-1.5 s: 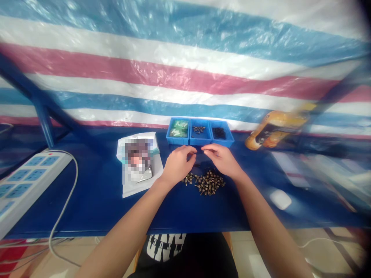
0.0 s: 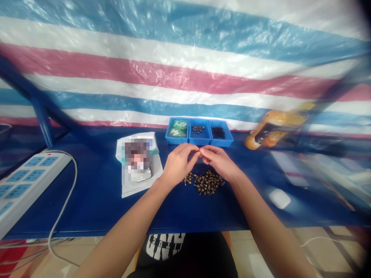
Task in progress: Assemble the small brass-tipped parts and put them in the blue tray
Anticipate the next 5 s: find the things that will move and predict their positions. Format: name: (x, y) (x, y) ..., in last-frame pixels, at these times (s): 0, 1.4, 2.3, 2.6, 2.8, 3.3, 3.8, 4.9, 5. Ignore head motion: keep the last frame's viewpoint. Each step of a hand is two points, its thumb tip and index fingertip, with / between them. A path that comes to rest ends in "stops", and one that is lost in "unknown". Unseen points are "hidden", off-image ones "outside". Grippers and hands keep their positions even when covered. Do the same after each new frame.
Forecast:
left hand: (199, 154)/(200, 152) (193, 149)/(194, 149) (192, 157)/(191, 155) (191, 157)/(190, 156) (191, 156)/(191, 155) (191, 154)/(191, 153) (199, 155)/(199, 152) (197, 151)/(199, 150) (197, 151)/(199, 150)
right hand: (202, 150)/(199, 155) (203, 144)/(206, 157) (200, 165)/(198, 167) (201, 163)/(201, 165) (203, 161)/(204, 164) (203, 156)/(203, 158) (199, 150)/(197, 152) stops

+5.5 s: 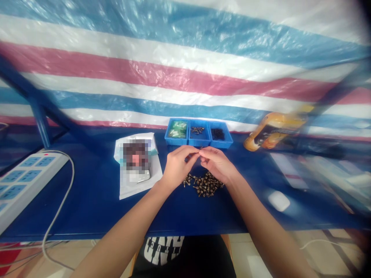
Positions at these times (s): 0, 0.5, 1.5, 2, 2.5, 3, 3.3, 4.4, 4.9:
left hand: (199, 154)/(200, 153) (193, 150)/(195, 148) (195, 152)/(197, 150) (189, 152)/(192, 152) (186, 156)/(188, 156) (186, 156)/(189, 156) (187, 156)/(188, 157) (188, 154)/(190, 153) (197, 158)/(200, 155)
right hand: (201, 151)/(203, 153) (203, 145)/(204, 153) (200, 149)/(201, 155) (203, 150)/(202, 150) (187, 180)/(191, 178) (193, 172)/(192, 173) (194, 170)/(192, 172) (200, 155)/(193, 155) (200, 153)/(200, 151)

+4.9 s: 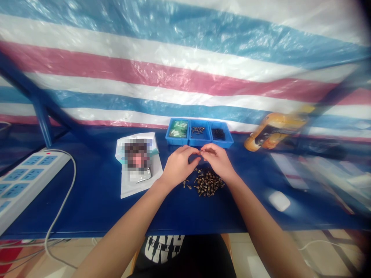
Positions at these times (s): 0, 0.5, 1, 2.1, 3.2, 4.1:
left hand: (198, 158)/(201, 155) (198, 155)/(199, 154) (198, 154)/(199, 151) (190, 152)/(193, 151) (193, 152)/(195, 152) (201, 158)/(202, 153)
right hand: (201, 153)/(201, 151) (200, 151)/(199, 154) (201, 150)/(201, 156) (196, 173)/(197, 167) (202, 152)/(202, 153) (202, 150)/(200, 150)

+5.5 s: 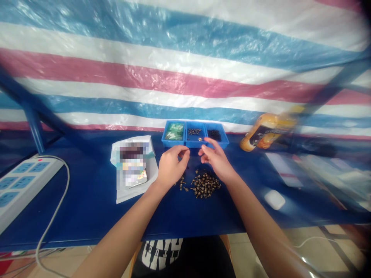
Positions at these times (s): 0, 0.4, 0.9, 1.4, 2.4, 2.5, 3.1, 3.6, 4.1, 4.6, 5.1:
left hand: (188, 152)/(190, 151) (184, 151)/(187, 150) (185, 152)/(188, 152) (187, 153)/(190, 153) (191, 155)/(193, 153) (190, 155)/(192, 152) (195, 156)/(196, 156) (193, 155)/(194, 152) (184, 154)/(187, 153) (186, 160)/(188, 159) (188, 159)/(187, 158)
right hand: (204, 145)/(203, 145) (198, 168)/(195, 168) (202, 167)/(201, 171) (202, 156)/(197, 156) (203, 153)/(203, 152) (202, 159)/(201, 159) (196, 158)/(197, 155) (199, 151)/(202, 159) (201, 154)/(199, 155) (198, 172)/(193, 171) (196, 170)/(193, 171)

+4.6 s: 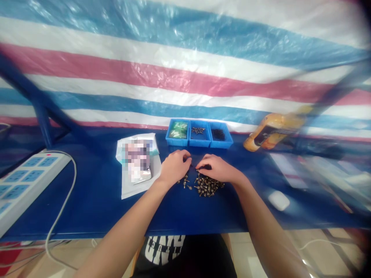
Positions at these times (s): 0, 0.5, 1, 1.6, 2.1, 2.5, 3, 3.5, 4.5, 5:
left hand: (190, 159)/(191, 157) (191, 157)/(191, 156) (192, 155)/(193, 155) (202, 157)/(201, 157) (197, 149)/(197, 152) (192, 148)/(192, 151) (188, 151)/(190, 154) (189, 151)/(191, 153) (189, 160)/(189, 157) (187, 161)/(192, 159)
right hand: (202, 171)/(196, 170) (199, 169)/(196, 170) (201, 164)/(201, 166) (198, 160)/(197, 149) (202, 154)/(202, 159) (205, 150)/(207, 140) (193, 165)/(193, 165) (203, 154)/(197, 152) (213, 143)/(214, 140) (206, 146)/(205, 148)

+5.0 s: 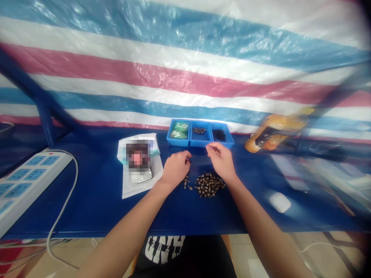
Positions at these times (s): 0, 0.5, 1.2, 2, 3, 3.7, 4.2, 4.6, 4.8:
left hand: (187, 161)/(192, 159) (189, 157)/(194, 155) (196, 152)/(196, 150) (180, 145)/(185, 147) (197, 153)/(199, 155) (199, 155)/(202, 157) (192, 151)/(192, 156) stops
right hand: (207, 147)/(206, 148) (205, 149)/(203, 150) (198, 155)/(196, 158) (196, 163)/(190, 162) (202, 153)/(201, 151) (203, 149)/(204, 160) (208, 151)/(206, 151) (198, 178)/(197, 176) (198, 173)/(197, 176)

